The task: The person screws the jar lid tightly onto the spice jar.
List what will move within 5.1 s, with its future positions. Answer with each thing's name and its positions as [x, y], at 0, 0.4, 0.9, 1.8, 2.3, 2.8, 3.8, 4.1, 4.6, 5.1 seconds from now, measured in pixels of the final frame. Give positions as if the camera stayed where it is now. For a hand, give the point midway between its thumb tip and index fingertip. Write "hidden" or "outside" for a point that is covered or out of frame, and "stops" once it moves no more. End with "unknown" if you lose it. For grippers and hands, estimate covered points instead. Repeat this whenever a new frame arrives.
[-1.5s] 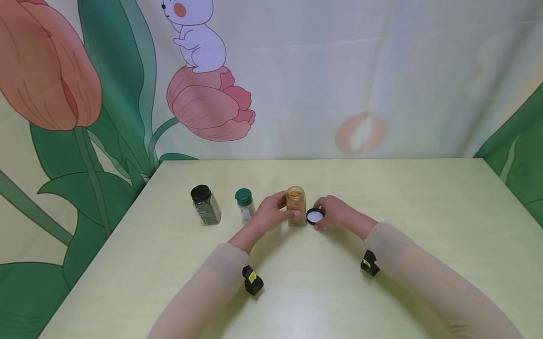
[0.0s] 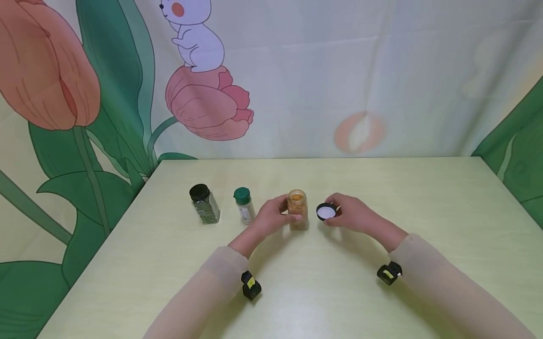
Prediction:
clear jar of orange spice: [298, 212] [302, 217] [309, 224] [320, 240] [325, 246] [327, 245] [322, 238] stops
black screw lid with white liner: [327, 212] [331, 212] [338, 216] [344, 224] [350, 230] [350, 228] [344, 219] [341, 217] [329, 216] [322, 219]
right hand: [314, 209] [316, 210] [322, 215] [327, 222] [331, 227] [331, 226] [325, 217] [322, 216] [314, 215] [305, 218]

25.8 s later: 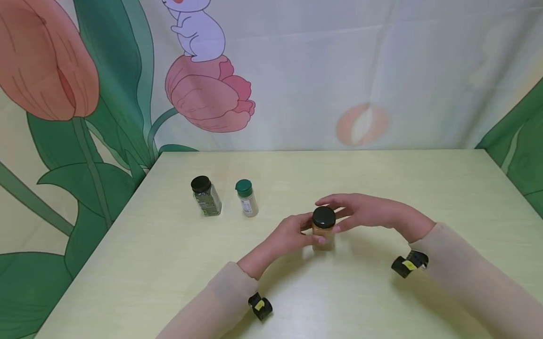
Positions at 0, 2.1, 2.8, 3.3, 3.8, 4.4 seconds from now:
clear jar of orange spice: [323, 234] hidden [322, 234] [318, 228] [313, 218] [306, 209]
black screw lid with white liner: [324, 217] [323, 217] [322, 217] [318, 210] [313, 201] [304, 192]
right hand: [312, 213] [310, 213] [330, 222] [336, 233] [339, 234] [340, 231]

